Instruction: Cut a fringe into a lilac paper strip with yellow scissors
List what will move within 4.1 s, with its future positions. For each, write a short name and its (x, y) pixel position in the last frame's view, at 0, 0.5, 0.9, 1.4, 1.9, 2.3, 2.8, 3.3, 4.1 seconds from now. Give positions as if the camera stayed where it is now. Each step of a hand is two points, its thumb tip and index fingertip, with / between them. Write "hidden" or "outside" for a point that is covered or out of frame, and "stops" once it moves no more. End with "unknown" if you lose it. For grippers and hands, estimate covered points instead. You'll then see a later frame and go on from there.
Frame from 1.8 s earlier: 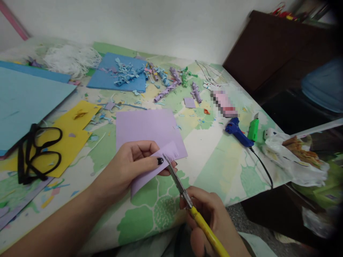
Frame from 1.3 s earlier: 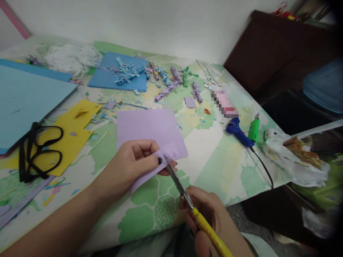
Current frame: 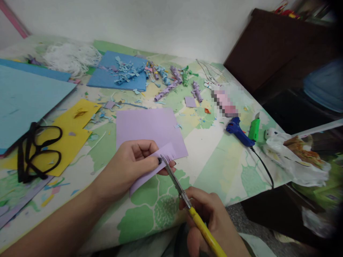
right hand: (181, 248)/(178, 212) outside/(179, 202) (193, 253)/(180, 213) (168, 250)/(183, 218) (177, 256)/(182, 213) (185, 251)/(180, 209) outside/(182, 214) outside/(178, 207) (192, 256)/(182, 220)

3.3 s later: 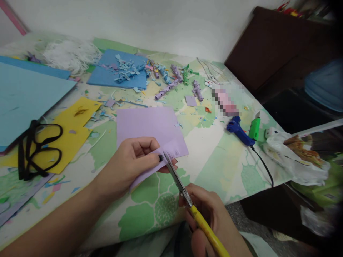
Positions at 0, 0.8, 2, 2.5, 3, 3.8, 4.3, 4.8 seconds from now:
right hand: (186, 254)/(178, 205) (193, 252)/(182, 217) (198, 253)/(185, 212) outside/(185, 216) (200, 256)/(183, 216) (176, 249)/(184, 211) (174, 230)/(186, 207) (176, 229)/(184, 206)

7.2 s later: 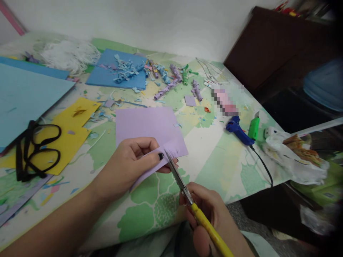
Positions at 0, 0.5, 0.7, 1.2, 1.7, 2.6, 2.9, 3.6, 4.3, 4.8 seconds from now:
right hand: (190, 248)/(184, 211) (206, 249)/(185, 214) (208, 247)/(184, 211) (193, 247)/(184, 209) (182, 243)/(184, 213) (193, 244)/(184, 209) (209, 244)/(186, 212) (176, 245)/(184, 214) (208, 250)/(184, 216) (186, 252)/(180, 209)

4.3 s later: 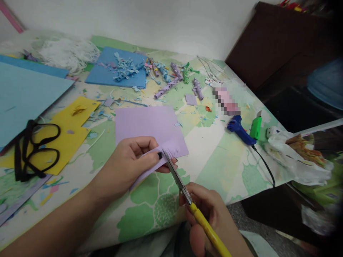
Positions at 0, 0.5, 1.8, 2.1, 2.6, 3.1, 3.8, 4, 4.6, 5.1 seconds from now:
lilac paper strip: (154, 162) (155, 162) (154, 162) (155, 160) (155, 160) (145, 139) (147, 131) (145, 131) (150, 129) (156, 116)
yellow-handled scissors: (193, 208) (192, 207) (193, 207) (194, 206) (197, 205) (209, 172) (204, 141) (203, 143) (209, 146) (218, 152)
left hand: (167, 152)/(162, 165) (167, 151)/(163, 163) (167, 151)/(163, 163) (169, 150)/(167, 162) (168, 150)/(165, 161) (156, 128)/(154, 134) (155, 124)/(154, 130) (155, 124)/(150, 132) (158, 123)/(152, 132) (161, 113)/(158, 127)
right hand: (209, 256)/(185, 218) (186, 256)/(181, 210) (204, 255)/(187, 220) (203, 254)/(185, 211) (179, 248)/(184, 207) (192, 184)/(198, 173) (197, 145)/(195, 149) (193, 147)/(190, 152) (204, 142)/(194, 149) (207, 160)/(203, 158)

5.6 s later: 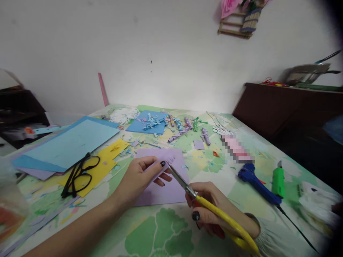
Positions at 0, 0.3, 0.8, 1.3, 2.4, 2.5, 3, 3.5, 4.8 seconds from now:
lilac paper strip: (161, 165) (160, 169) (159, 170) (158, 171) stops
yellow-handled scissors: (205, 204) (201, 204) (200, 205) (199, 205) (199, 205) stops
left hand: (169, 161)/(171, 171) (168, 166)/(171, 171) (167, 166)/(172, 171) stops
right hand: (190, 217)/(195, 209) (189, 222)/(192, 211) (181, 218)/(191, 210) (181, 219)/(192, 212) (186, 213)/(194, 211) (183, 215)/(193, 211) (180, 220)/(192, 212) (181, 217)/(192, 211) (175, 225)/(191, 214)

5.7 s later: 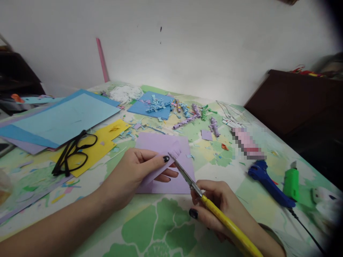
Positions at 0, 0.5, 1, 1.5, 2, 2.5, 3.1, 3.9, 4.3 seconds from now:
right hand: (182, 222)/(200, 210) (186, 221)/(197, 210) (182, 222)/(198, 210) (188, 225)/(198, 212) (183, 227)/(200, 212) (188, 228)/(200, 213) (180, 224)/(200, 212) (183, 230)/(201, 214) (183, 227)/(203, 214)

